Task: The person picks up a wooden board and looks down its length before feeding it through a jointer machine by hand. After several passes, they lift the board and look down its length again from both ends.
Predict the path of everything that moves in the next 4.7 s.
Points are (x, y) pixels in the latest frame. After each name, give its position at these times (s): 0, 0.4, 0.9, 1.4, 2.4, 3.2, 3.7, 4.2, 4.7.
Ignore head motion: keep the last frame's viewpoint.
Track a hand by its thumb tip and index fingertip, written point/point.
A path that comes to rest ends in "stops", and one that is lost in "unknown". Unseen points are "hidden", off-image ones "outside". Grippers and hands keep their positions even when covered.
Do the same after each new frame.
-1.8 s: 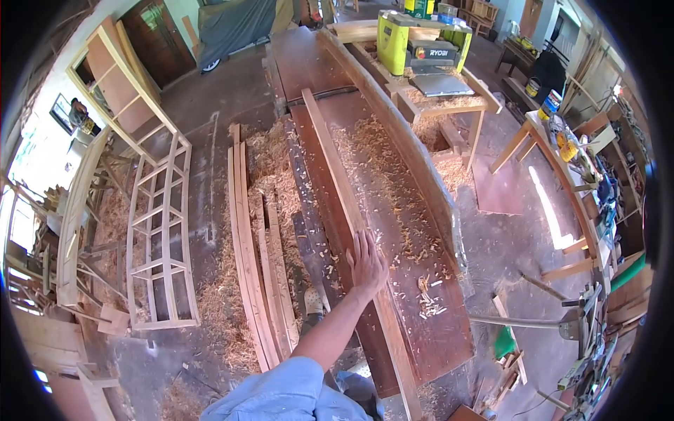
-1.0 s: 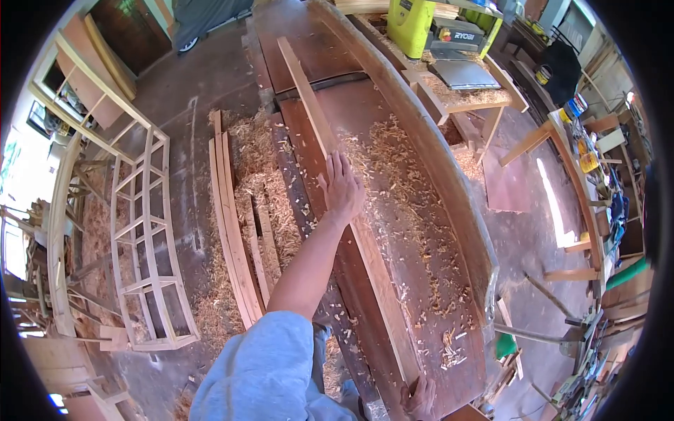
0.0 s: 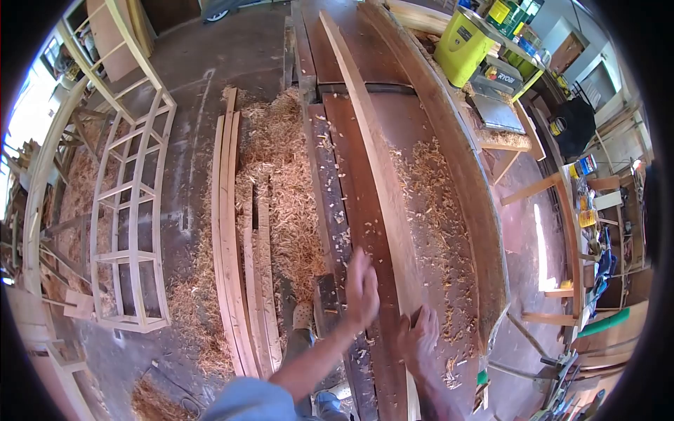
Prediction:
long pale wooden board: (388, 184) (379, 164) (379, 174) (383, 168) (363, 150) (344, 107) (338, 75) (334, 49) (325, 36)
left hand: (373, 270)/(360, 250) (428, 362)/(410, 339) (419, 297)/(394, 271) (405, 210)/(374, 186) (347, 260)/(326, 238) (346, 259)/(326, 237) (352, 264)/(333, 241) stops
right hand: (408, 319)/(420, 309) (400, 266)/(410, 263) (403, 247)/(430, 225) (406, 372)/(417, 359) (402, 244)/(405, 223) (399, 241)/(389, 224) (381, 190)/(372, 174) (366, 147)/(360, 136) (353, 107)/(348, 102)

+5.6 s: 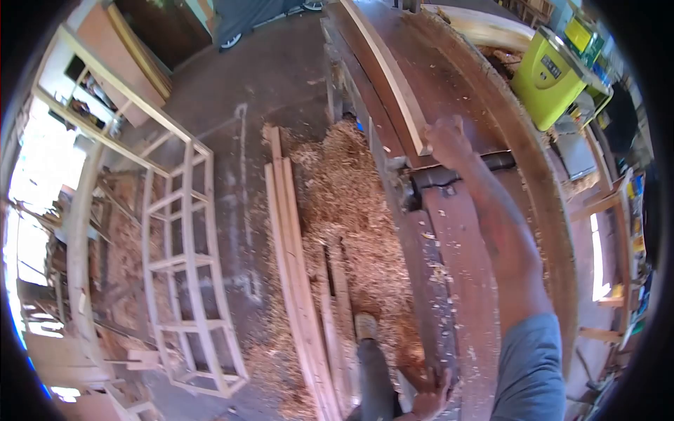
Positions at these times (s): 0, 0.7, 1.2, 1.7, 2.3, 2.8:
long pale wooden board: (391, 69) (334, 80) outside hidden hidden hidden
left hand: (451, 385)/(440, 369) (341, 354)/(333, 340) outside unknown
right hand: (429, 144)/(427, 136) (345, 246)/(359, 237) outside unknown

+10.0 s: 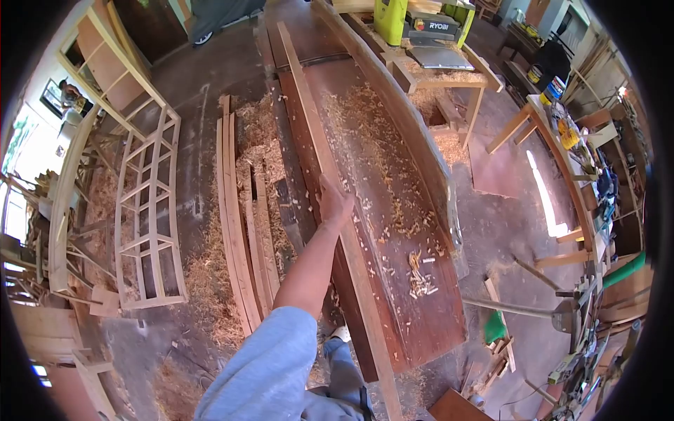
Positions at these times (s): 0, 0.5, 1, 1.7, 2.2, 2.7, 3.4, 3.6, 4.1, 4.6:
long pale wooden board: hidden hidden hidden (309, 111) (304, 100) (302, 103) (297, 91) (298, 86) (303, 90) (297, 83)

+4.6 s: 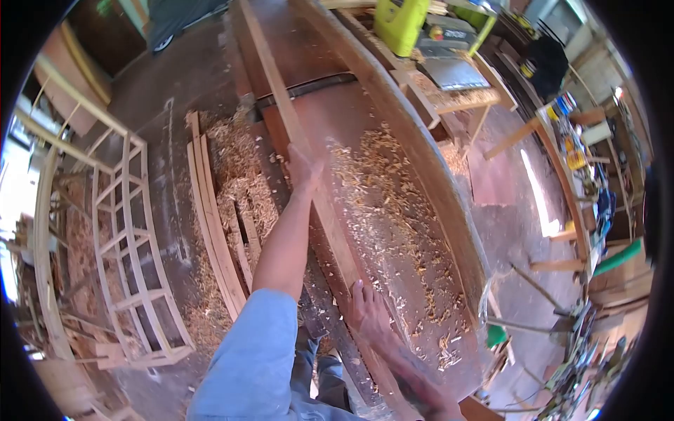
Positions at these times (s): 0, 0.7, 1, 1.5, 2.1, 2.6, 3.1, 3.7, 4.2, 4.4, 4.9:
long pale wooden board: (298, 142) (281, 118) (274, 113) (267, 101) (263, 89) (256, 82) (255, 76) (249, 73) (248, 68) (249, 66) (247, 62)
left hand: (323, 156)/(290, 145) (313, 228)/(300, 209) (314, 227)/(299, 208) (315, 229)/(299, 208) (310, 228)/(300, 210) stops
right hand: (352, 301)/(359, 283) (337, 249)/(340, 231) (329, 224)/(330, 211) (318, 193)/(319, 182) (307, 160)/(308, 154) (295, 139)/(298, 134) (294, 124)/(298, 118) (287, 113)/(291, 107) (284, 104)/(289, 98) (285, 99)/(289, 94) (281, 90)/(286, 84)

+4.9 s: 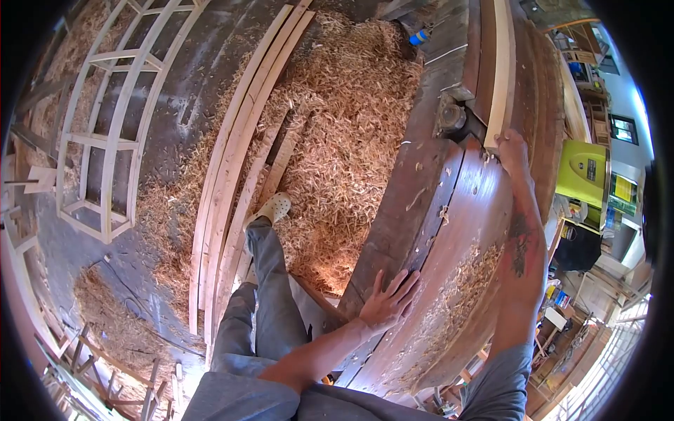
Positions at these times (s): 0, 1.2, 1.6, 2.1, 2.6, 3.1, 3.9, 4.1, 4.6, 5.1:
long pale wooden board: (504, 67) (501, 86) (504, 73) (508, 30) (471, 188) outside hidden hidden hidden hidden
left hand: (411, 302)/(419, 283) (410, 120)/(408, 111) (385, 224)/(386, 226) (323, 144)/(327, 139) (287, 345)/(281, 332) outside outside unknown
right hand: (497, 138)/(503, 136) (504, 90)/(510, 91) (504, 92)/(506, 95) (425, 112)/(423, 115) (270, 360)/(280, 344) outside outside unknown

